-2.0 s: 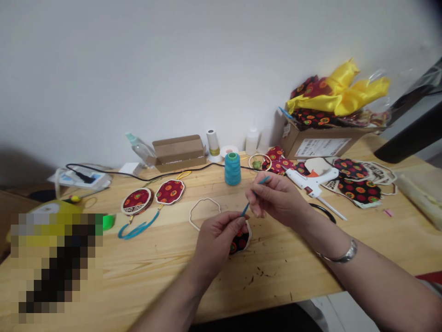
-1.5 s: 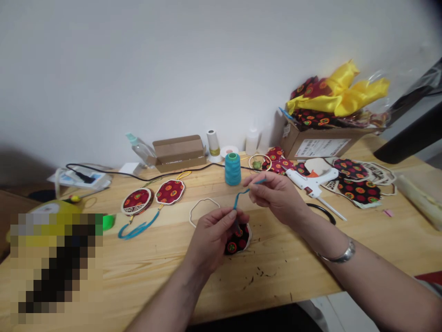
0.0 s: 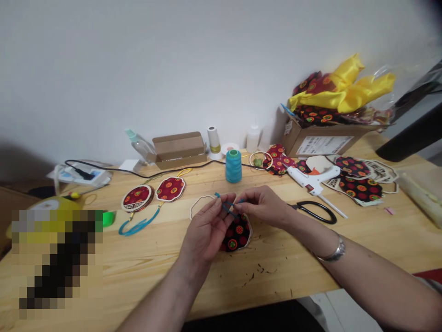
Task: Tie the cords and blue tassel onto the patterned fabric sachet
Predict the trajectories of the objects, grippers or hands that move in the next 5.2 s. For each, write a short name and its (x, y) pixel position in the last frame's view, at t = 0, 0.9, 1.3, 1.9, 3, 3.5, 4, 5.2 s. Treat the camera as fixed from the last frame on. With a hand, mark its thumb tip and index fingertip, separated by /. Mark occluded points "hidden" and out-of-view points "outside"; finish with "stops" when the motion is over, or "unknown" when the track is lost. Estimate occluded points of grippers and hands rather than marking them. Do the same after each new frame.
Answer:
blue tassel: (227, 206) (225, 207) (226, 208) (239, 223) (240, 226) (239, 224) (239, 221) (238, 200)
left hand: (221, 199)/(227, 196) (215, 199)/(218, 194) (216, 199)/(220, 196) (237, 212)/(243, 215) (239, 214)/(244, 218) (239, 213)/(244, 217) (242, 210)/(245, 214) (239, 202)/(238, 212)
right hand: (235, 208)/(233, 211) (237, 217)/(241, 228) (245, 217)/(242, 225) (242, 202)/(231, 201) (244, 203)/(238, 209) (246, 203)/(240, 206) (244, 202)/(239, 203) (242, 197)/(239, 198)

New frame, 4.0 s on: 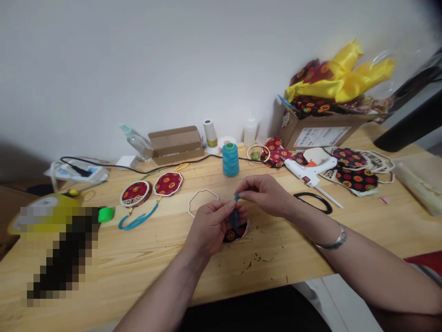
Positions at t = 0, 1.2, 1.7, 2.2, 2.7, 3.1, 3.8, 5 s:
blue tassel: (235, 213) (234, 192) (231, 188) (233, 190) stops
left hand: (238, 202)/(241, 206) (235, 194)/(234, 205) (231, 191)/(231, 199) (233, 194)/(233, 202) stops
right hand: (240, 195)/(235, 196) (238, 190)/(235, 191) (240, 177)/(233, 183) (235, 193)/(234, 193) (240, 186)/(238, 192) (233, 184)/(235, 198) (235, 185)/(242, 194) (239, 191)/(236, 194)

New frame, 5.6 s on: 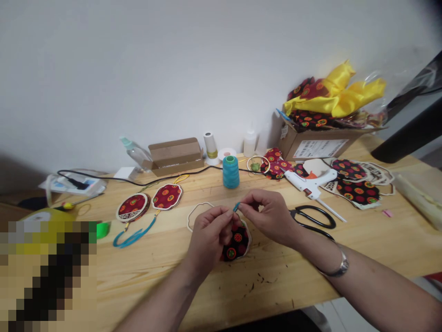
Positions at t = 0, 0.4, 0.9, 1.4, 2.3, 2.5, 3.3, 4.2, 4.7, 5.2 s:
blue tassel: (236, 207) (235, 209) (235, 209) (236, 208) (235, 207) (236, 207) (244, 219) (226, 200) stops
teal thread cone: (231, 172) (231, 172) (231, 172) (231, 172) (231, 172) (231, 172) (224, 173) (197, 176) stops
left hand: (234, 210)/(238, 219) (233, 206)/(236, 218) (232, 207)/(235, 219) (234, 207)/(235, 219) (234, 211)/(238, 217) (235, 210)/(239, 216) (242, 220)/(248, 229) (224, 202)/(232, 209) stops
right hand: (242, 206)/(243, 214) (241, 207)/(243, 215) (240, 208)/(238, 215) (241, 207)/(240, 214) (240, 206)/(239, 213) (239, 206)/(238, 213) (218, 174)/(217, 160) (244, 151)/(242, 153) (234, 148)/(229, 142) (231, 151)/(236, 151)

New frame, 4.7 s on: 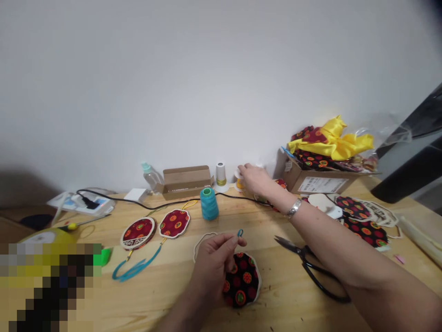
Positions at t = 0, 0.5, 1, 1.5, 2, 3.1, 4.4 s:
blue tassel: (240, 233) (241, 234) (242, 235) (242, 236) (242, 236) (237, 230) (251, 242)
yellow cord: hidden hidden hidden (244, 175) (241, 170) (255, 223) (254, 244)
left hand: (239, 235)/(245, 244) (241, 237)/(246, 246) (241, 238)/(246, 246) (241, 238)/(246, 246) (241, 239)/(246, 246) (238, 235)/(242, 238) (252, 246)/(254, 247)
right hand: (245, 178)/(240, 172) (242, 181)/(246, 180) (248, 191)/(250, 191) (246, 172)/(247, 176) (243, 163)/(258, 162) (266, 249)/(269, 250) (257, 245)/(258, 250)

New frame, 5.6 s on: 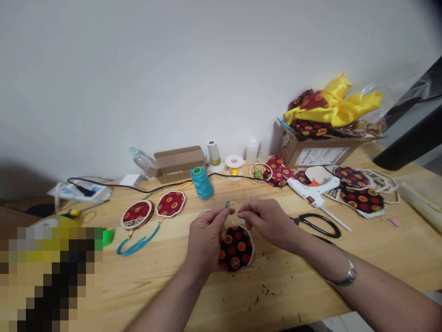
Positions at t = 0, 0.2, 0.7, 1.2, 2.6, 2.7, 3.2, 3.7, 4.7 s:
yellow cord: (235, 205) (234, 207) (235, 212) (236, 214) (233, 223) stops
black-handled scissors: (312, 226) (312, 226) (312, 226) (312, 226) (305, 230) (304, 229) (286, 229) (265, 228) (264, 228)
right hand: (240, 213)/(243, 223) (238, 213)/(241, 226) (237, 218)/(247, 231) (240, 221)/(243, 231) (315, 235)/(309, 230) (318, 236)/(309, 228) (289, 241)/(284, 221) (262, 237)/(264, 219) (261, 235)/(269, 222)

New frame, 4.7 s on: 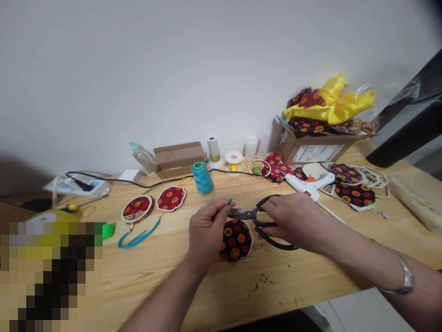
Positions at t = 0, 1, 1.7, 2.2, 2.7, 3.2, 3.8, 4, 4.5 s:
blue tassel: (230, 202) (216, 193) (222, 198) (225, 197) stops
yellow cord: (233, 214) (220, 214) (226, 208) (229, 206) (228, 210) (232, 206) (231, 203) stops
black-handled scissors: (264, 219) (314, 203) stops
left hand: (230, 206)/(232, 202) (222, 197)/(224, 198) (228, 201)/(229, 202) (228, 200)/(230, 202) (230, 203)/(232, 202) (231, 203)/(234, 202) (230, 202)/(232, 203) stops
right hand: (261, 227)/(268, 215) (248, 203)/(244, 205) (231, 204)/(237, 201) (233, 209)/(234, 209) (228, 214)/(227, 221) (231, 211)/(237, 222) (238, 209)/(243, 218) (238, 207)/(243, 216) (238, 205)/(242, 213)

